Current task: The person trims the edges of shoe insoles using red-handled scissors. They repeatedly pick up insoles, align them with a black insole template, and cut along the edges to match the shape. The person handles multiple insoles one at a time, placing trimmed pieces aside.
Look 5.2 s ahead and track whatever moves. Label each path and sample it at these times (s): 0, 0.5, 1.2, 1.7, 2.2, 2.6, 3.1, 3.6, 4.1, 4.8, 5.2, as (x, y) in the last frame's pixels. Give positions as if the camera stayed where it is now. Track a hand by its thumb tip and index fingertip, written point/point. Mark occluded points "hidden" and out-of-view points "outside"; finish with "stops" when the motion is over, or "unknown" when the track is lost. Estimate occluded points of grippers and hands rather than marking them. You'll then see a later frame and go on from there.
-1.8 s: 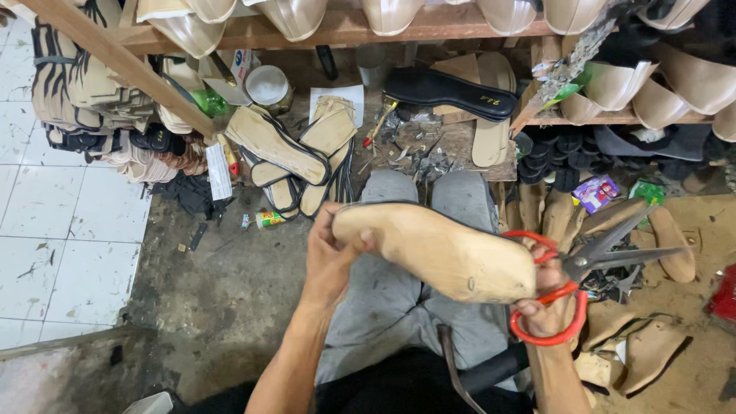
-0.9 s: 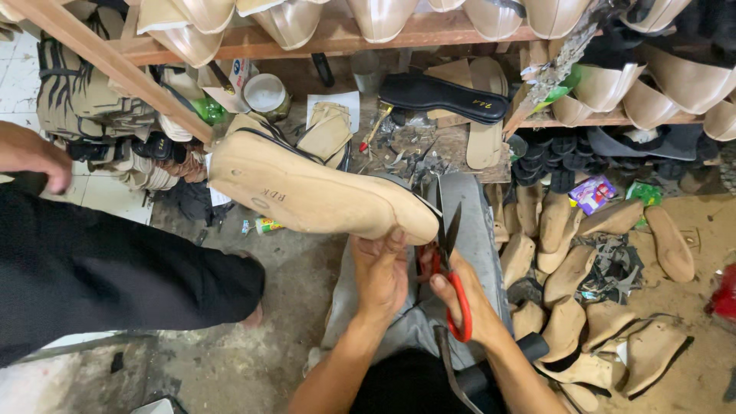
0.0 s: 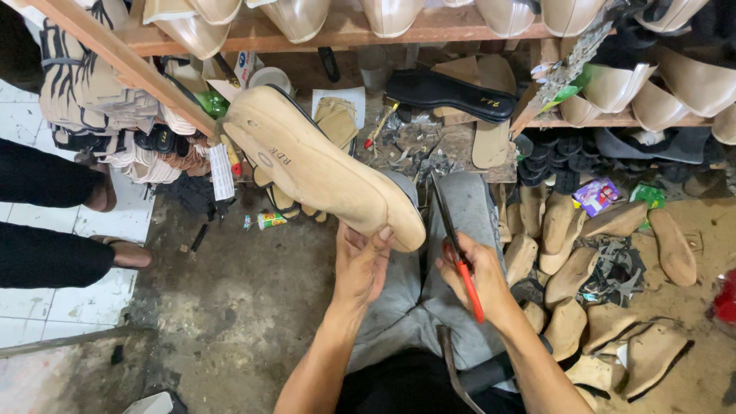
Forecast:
wooden shoe last with attached insole: (324, 171) (344, 198) (387, 210) (548, 242) (632, 367) (600, 393) (613, 396) (604, 397) (601, 392) stops
red-handled scissors: (457, 251) (438, 151) (417, 141) stops
left hand: (387, 232)/(365, 200) (382, 241)/(366, 215) (420, 257)/(409, 231) (452, 252)/(451, 224) (419, 242)/(424, 220) (420, 236)/(426, 215) (423, 239)/(429, 219) (427, 238)/(432, 219) (427, 239)/(432, 217) (419, 225)/(424, 203) (422, 218)/(426, 197)
right hand: (439, 263)/(451, 263) (449, 175)/(454, 150) (438, 235)/(429, 206) (590, 301)/(573, 286) (641, 390)/(628, 389) (613, 396)/(595, 386) (631, 397)/(612, 376) (598, 375)/(589, 370) (571, 359)/(571, 359) (524, 261)/(531, 253) (495, 224)/(494, 224)

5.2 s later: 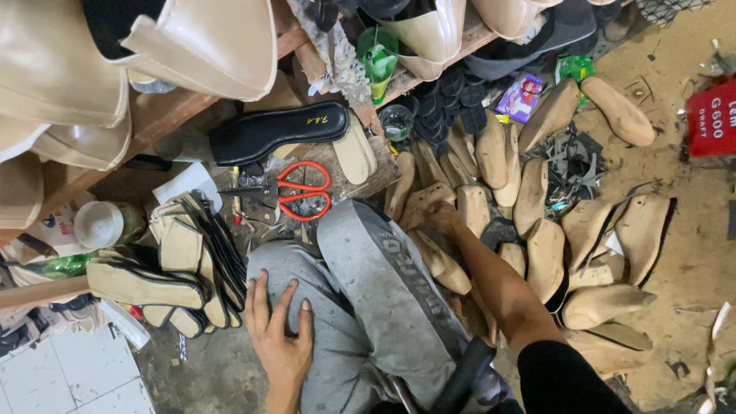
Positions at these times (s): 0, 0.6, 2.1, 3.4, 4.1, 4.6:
bare wooden shoe last: (442, 263) (434, 259) (283, 333) (260, 355) (244, 380) (234, 384)
small stack of black-edged tan insoles: (146, 284) (146, 284) (146, 284) (152, 368) (133, 403) (80, 349)
left hand: (304, 305)/(294, 282) (304, 300)/(295, 279) (196, 333)/(176, 317) (162, 374)/(177, 356) (156, 400)/(160, 375) (113, 374)/(119, 338)
right hand: (418, 210)/(420, 207) (423, 247)/(434, 244) (329, 351)/(302, 324) (314, 350)/(296, 319) (313, 354)/(296, 325) (314, 350)/(297, 319)

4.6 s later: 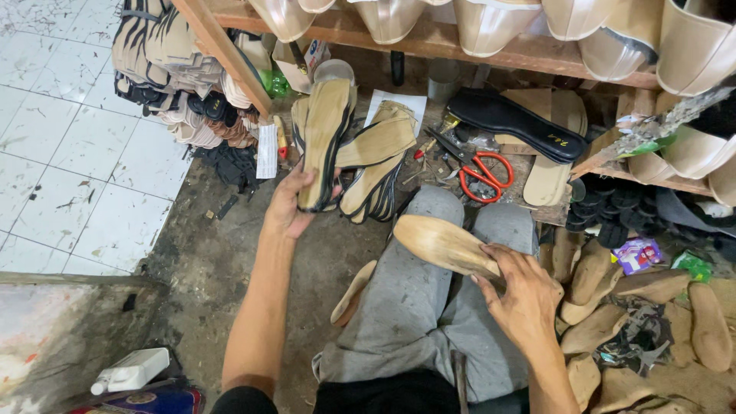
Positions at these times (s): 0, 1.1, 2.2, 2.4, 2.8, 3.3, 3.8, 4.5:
bare wooden shoe last: (449, 246) (468, 237) (448, 240) (460, 246) (470, 255) (470, 255) (470, 255) (453, 253)
small stack of black-edged tan insoles: (322, 140) (332, 83) stops
black insole with yellow lettering: (516, 123) (516, 123) (516, 123) (516, 123) (506, 116) (503, 136) (407, 174) (273, 107)
black insole with tan underside: (370, 143) (370, 143) (363, 147) (363, 142) (347, 150) (379, 169) (381, 179) (268, 110)
left hand: (312, 175)/(324, 157) (323, 99)/(313, 89) (349, 174)/(342, 135) (349, 171)/(342, 129) (338, 165)/(355, 149) (362, 183)/(392, 170) (410, 207)/(414, 191) (282, 143)/(265, 122)
right hand: (475, 277)/(488, 247) (479, 276)/(491, 246) (471, 284)/(468, 228) (492, 263)/(482, 226) (542, 158)/(554, 109) (523, 193)/(533, 151) (412, 276)/(427, 212) (520, 295)/(530, 259)

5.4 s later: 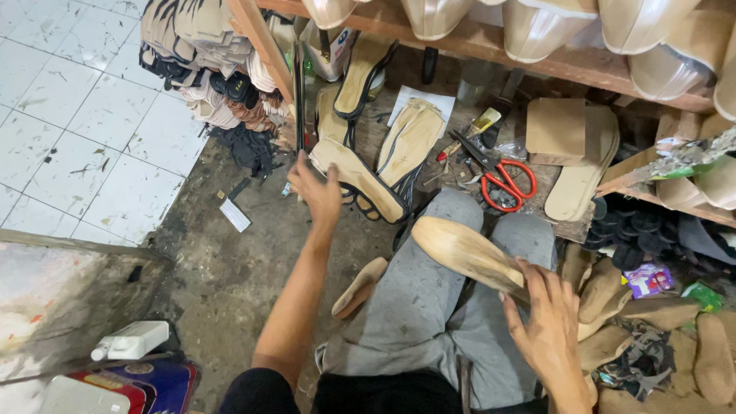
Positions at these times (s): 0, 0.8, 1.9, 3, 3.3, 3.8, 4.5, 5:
bare wooden shoe last: (471, 256) (478, 260) (478, 260) (474, 256) (480, 260) (481, 277) (459, 241) (462, 208)
black insole with tan underside: (359, 181) (340, 205) (580, 133) (568, 139) stops
black insole with tan underside: (333, 118) (333, 118) (333, 118) (335, 134) (334, 199) (411, 255) (452, 238) hidden
left hand: (334, 164)/(298, 146) (330, 230)/(343, 199) (351, 160)/(322, 146) (345, 155)/(322, 125) (334, 224)/(330, 190) (368, 231)/(412, 203) (436, 194)/(485, 202) (431, 156)/(494, 167)
right hand: (505, 296)/(520, 258) (498, 288)/(522, 254) (569, 157)/(577, 143) (492, 298)/(491, 248) (499, 304)/(502, 255) (476, 323)/(488, 290) (502, 315)/(501, 266) (484, 294)/(502, 259)

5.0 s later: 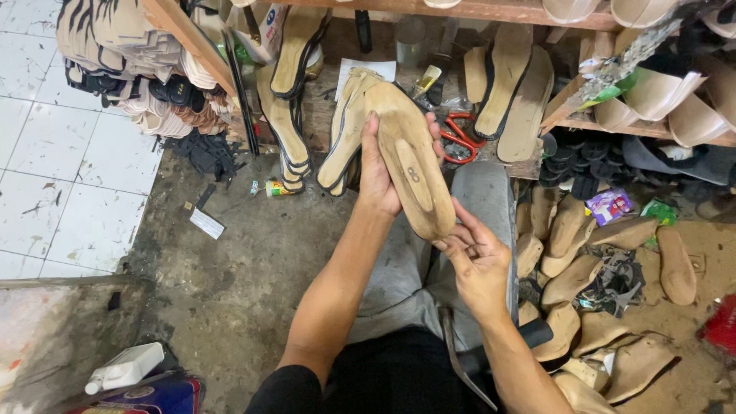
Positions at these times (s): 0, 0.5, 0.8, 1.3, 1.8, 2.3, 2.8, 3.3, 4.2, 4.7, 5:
bare wooden shoe last: (409, 161) (412, 162) (416, 163) (422, 170) (431, 185) (444, 183) (469, 219) (470, 219) (466, 222) stops
black insole with tan underside: hidden hidden hidden (410, 163) (423, 174) (440, 174) (454, 198) (461, 195) stops
left hand: (368, 114)/(429, 114) (371, 114)/(426, 111) (374, 113)/(435, 114) (382, 124)/(440, 122) (384, 143)/(447, 129) (444, 185)/(454, 144) (462, 222)/(501, 199) (453, 182)/(460, 174) (454, 197)/(457, 189) stops
right hand: (443, 237)/(455, 202) (447, 239)/(457, 205) (451, 244)/(461, 211) (453, 252)/(440, 218) (454, 275)/(451, 229) (469, 275)/(450, 232) (495, 239)/(508, 213) (484, 235)/(461, 191) (452, 135)/(450, 109) (437, 110)/(436, 103) (464, 112)/(454, 110)

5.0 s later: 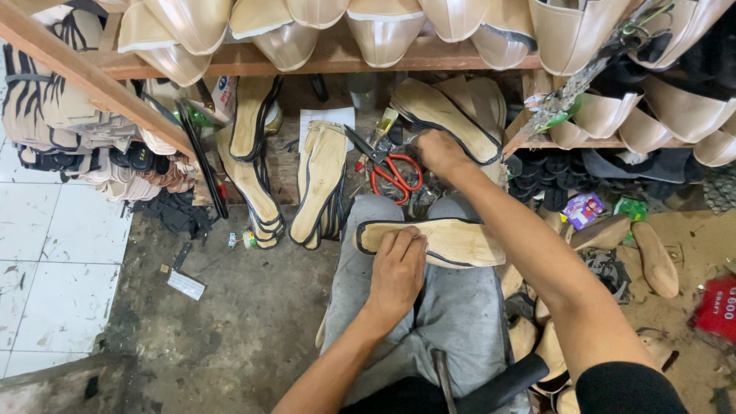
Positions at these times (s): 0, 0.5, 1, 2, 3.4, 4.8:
black-handled metal hammer tool: (497, 389) (497, 389) (497, 389) (490, 326) (474, 267) (480, 364)
left hand: (423, 247)/(424, 238) (423, 247)/(424, 238) (422, 243)/(423, 229) (435, 246)/(433, 238) (441, 248)/(424, 218) (434, 267)/(432, 229)
right hand: (426, 150)/(416, 149) (420, 151)/(418, 149) (442, 231)/(448, 228) (490, 358)/(497, 321) (468, 297)/(487, 267) (509, 366)/(501, 351)

